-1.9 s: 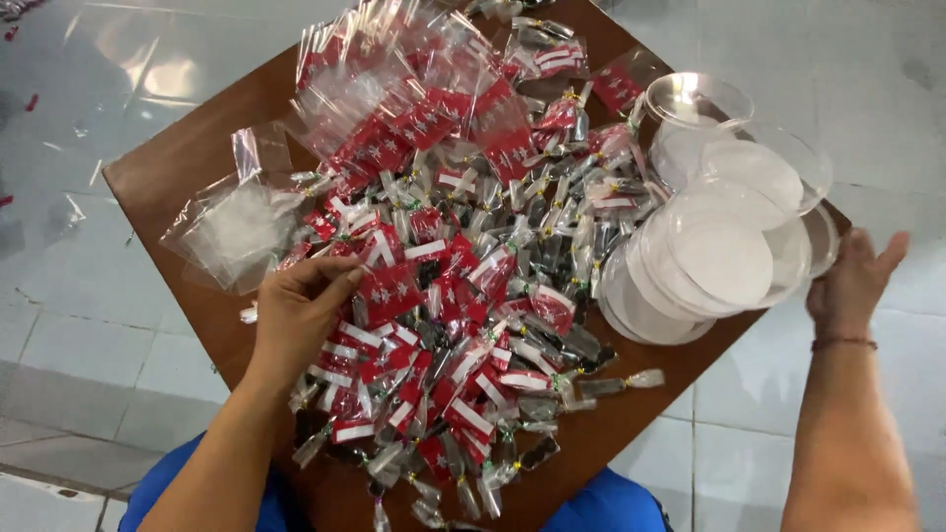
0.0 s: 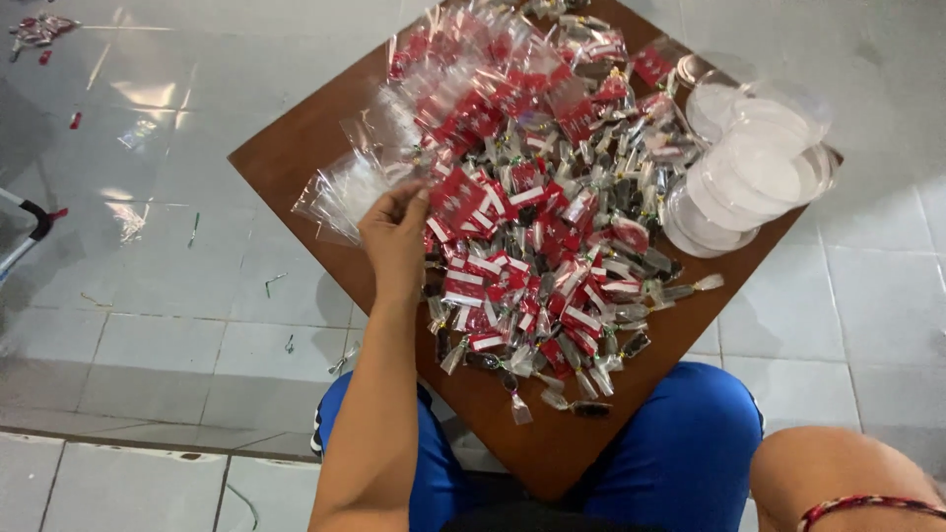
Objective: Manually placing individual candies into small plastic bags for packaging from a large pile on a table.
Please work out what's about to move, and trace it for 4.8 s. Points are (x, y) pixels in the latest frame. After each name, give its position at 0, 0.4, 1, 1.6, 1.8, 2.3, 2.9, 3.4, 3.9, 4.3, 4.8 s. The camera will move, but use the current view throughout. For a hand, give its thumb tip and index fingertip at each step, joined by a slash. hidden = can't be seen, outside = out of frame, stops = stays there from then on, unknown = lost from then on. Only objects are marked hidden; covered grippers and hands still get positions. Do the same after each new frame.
clear plastic bag with red printed band: (454, 194) (447, 166) (444, 113) hidden hidden hidden hidden hidden hidden hidden hidden
small clear plastic bag: hidden hidden hidden hidden hidden hidden (389, 178) (393, 179) (461, 203) (519, 243) (529, 241)
left hand: (428, 192)/(422, 181) (427, 173)/(421, 169) (457, 121)/(437, 110) (392, 199)/(350, 192) (397, 199)/(382, 202) (400, 202)/(397, 195) (414, 208)/(409, 213) (421, 194)/(422, 194) (468, 210)/(463, 172) (510, 213)/(516, 232) (520, 230)/(536, 260)

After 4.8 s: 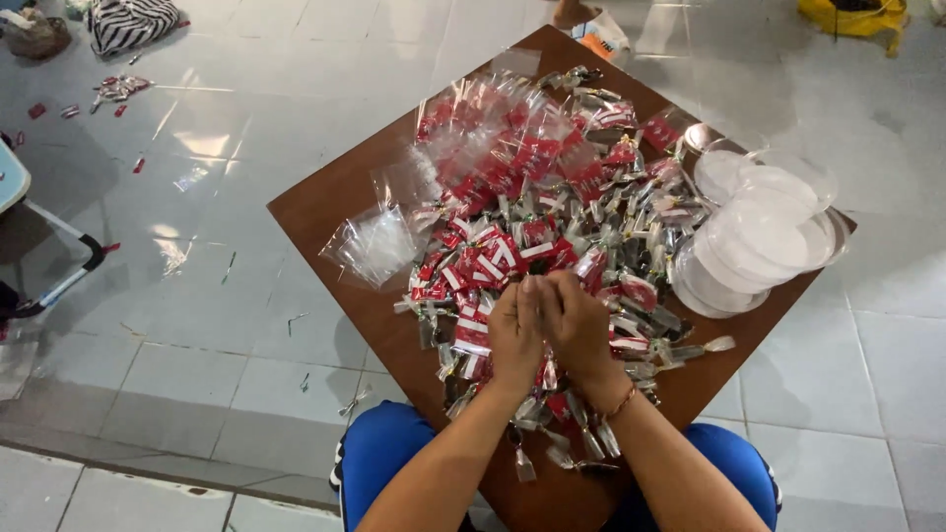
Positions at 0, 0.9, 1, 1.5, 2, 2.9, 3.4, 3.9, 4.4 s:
left hand: (529, 281)/(544, 311) (528, 291)/(542, 317) (516, 287)/(533, 308) (511, 282)/(534, 314) (508, 283)/(532, 316) (516, 286)/(532, 316) (525, 289)/(541, 323) (534, 284)/(540, 286) (538, 284)/(545, 292)
right hand: (539, 284)/(541, 288) (547, 285)/(549, 294) (550, 285)/(547, 283) (528, 299)/(530, 300) (530, 291)/(527, 297) (522, 308)/(526, 315) (545, 287)/(542, 305) (563, 273)/(554, 306) (552, 284)/(548, 301)

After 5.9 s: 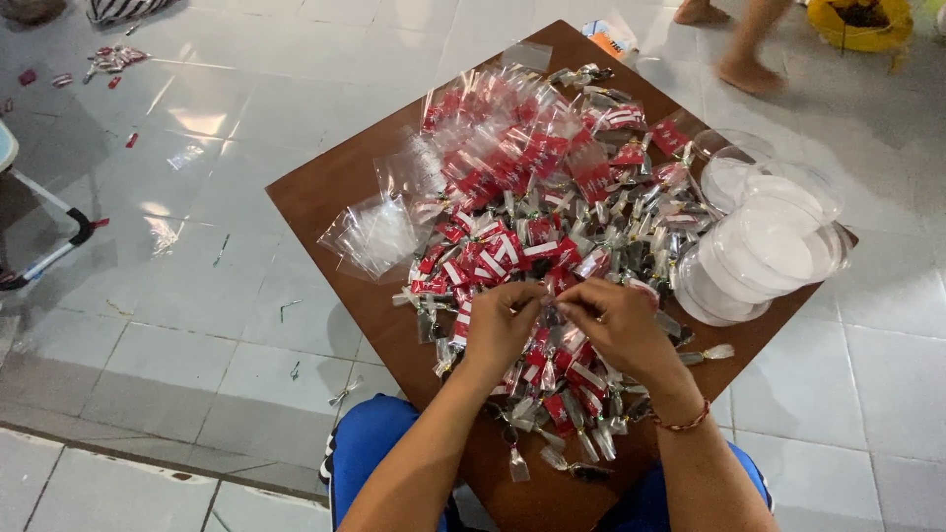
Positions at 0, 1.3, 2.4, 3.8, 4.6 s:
left hand: (541, 302)/(550, 291) (548, 304)/(557, 297) (555, 305)/(561, 298) (548, 301)/(554, 294) (559, 315)/(569, 309)

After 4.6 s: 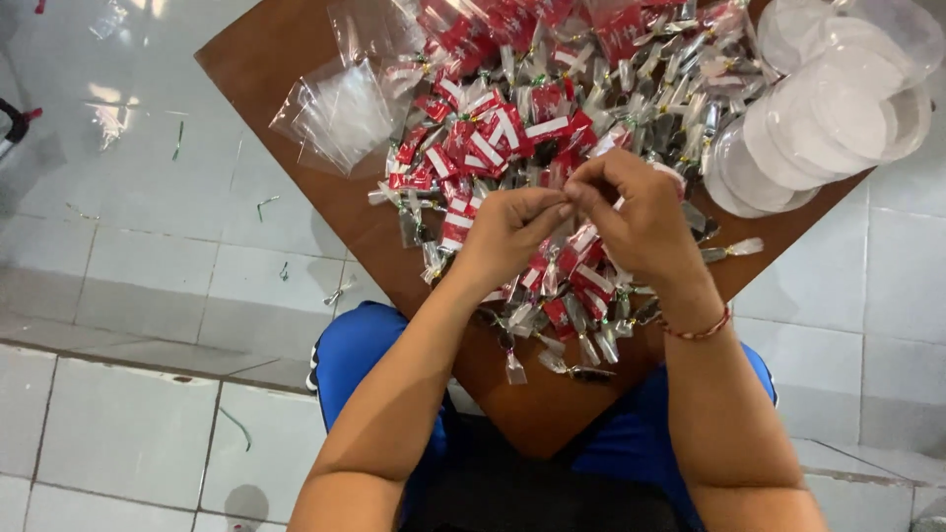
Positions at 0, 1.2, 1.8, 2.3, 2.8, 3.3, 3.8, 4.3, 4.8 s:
small clear plastic bag: (569, 219) (567, 219) (568, 212) (523, 177) (520, 184) (544, 189) (560, 190) (556, 199) (558, 198)
small red and white candy packet: hidden hidden hidden hidden (549, 216) (594, 145) (603, 150) (574, 182) (572, 184)
left hand: (567, 211)/(580, 202) (565, 208)/(568, 193) (567, 208)/(569, 193) (517, 172)/(514, 155) (517, 176)/(512, 158) (533, 187)/(527, 172) (550, 198)/(546, 178) (555, 205)/(551, 184) (550, 205)/(550, 187)
right hand: (564, 186)/(567, 183) (565, 195)/(570, 182) (566, 196)/(570, 190) (539, 242)/(541, 200) (539, 241)/(541, 215) (608, 169)/(595, 138) (604, 157)/(590, 158) (563, 191)/(556, 180) (571, 195)/(561, 184)

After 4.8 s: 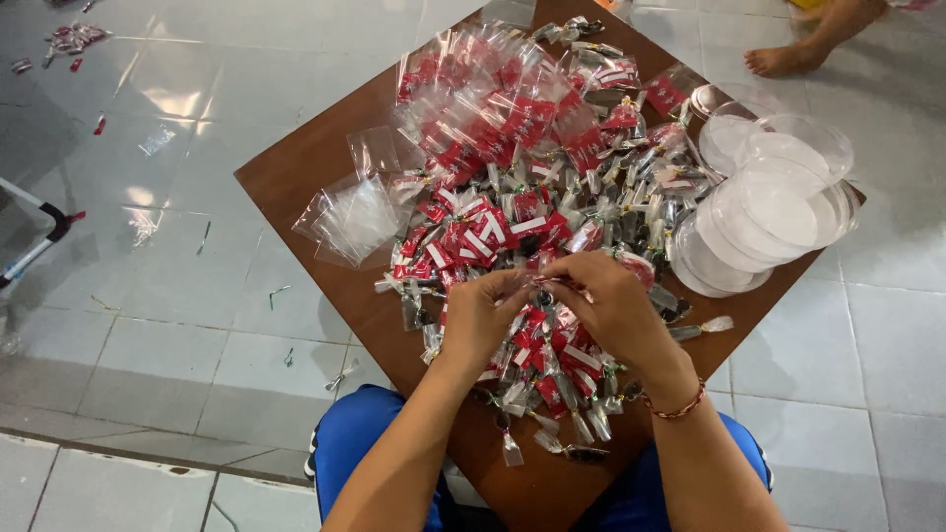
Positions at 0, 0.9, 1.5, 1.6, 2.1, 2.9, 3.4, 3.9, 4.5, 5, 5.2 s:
small clear plastic bag: (538, 287) (544, 285) (547, 270) (547, 270) (552, 269) (556, 270) (555, 275) (553, 273) stops
small red and white candy packet: (548, 275) (551, 279) (552, 281) (551, 280) (555, 278) (559, 278) (564, 278) (565, 272) (570, 265) (562, 268) (562, 269)
left hand: (532, 293)/(532, 277) (538, 303)/(539, 286) (542, 290)/(539, 269) (541, 290)/(539, 271) (544, 292)/(542, 270) (546, 294)/(547, 271) (549, 303)/(548, 281) (538, 287)/(538, 272) (527, 282)/(527, 263) stops
right hand: (549, 284)/(539, 275) (564, 296)/(551, 288) (563, 274)/(558, 269) (559, 276)/(554, 272) (544, 297)/(555, 284) (555, 295)/(563, 286) (563, 307)/(582, 298) (568, 291)/(579, 282) (594, 269)/(586, 258) (586, 273)/(581, 259) (580, 274)/(580, 254)

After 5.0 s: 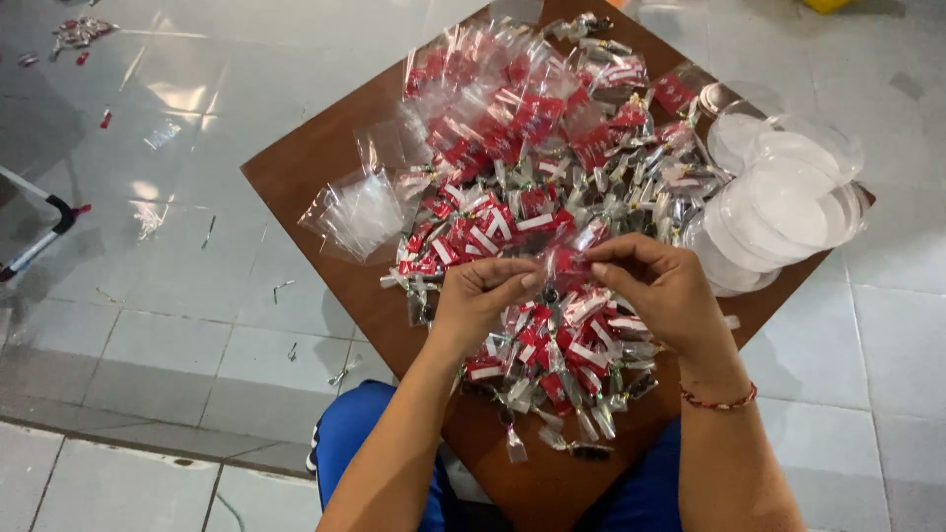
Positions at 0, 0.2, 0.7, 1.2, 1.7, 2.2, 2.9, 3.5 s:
small clear plastic bag: (556, 269) (555, 269) (551, 268) (551, 266) (556, 269) (537, 271) (528, 271) (500, 254)
small red and white candy packet: (571, 265) (570, 266) (561, 270) (563, 276) (557, 278) (539, 280) (529, 281) (502, 258)
left hand: (535, 277)/(536, 261) (535, 280)/(535, 262) (534, 279)/(533, 261) (534, 277)/(533, 260) (543, 286)/(542, 267) (551, 292)/(553, 264) (547, 289)/(547, 260) (519, 262)/(512, 237)
right hand: (594, 270)/(589, 256) (588, 271)/(588, 251) (578, 276)/(577, 268) (588, 274)/(571, 280) (561, 291)/(559, 283) (556, 294)/(552, 282) (550, 284)/(551, 275) (519, 308)/(524, 295)

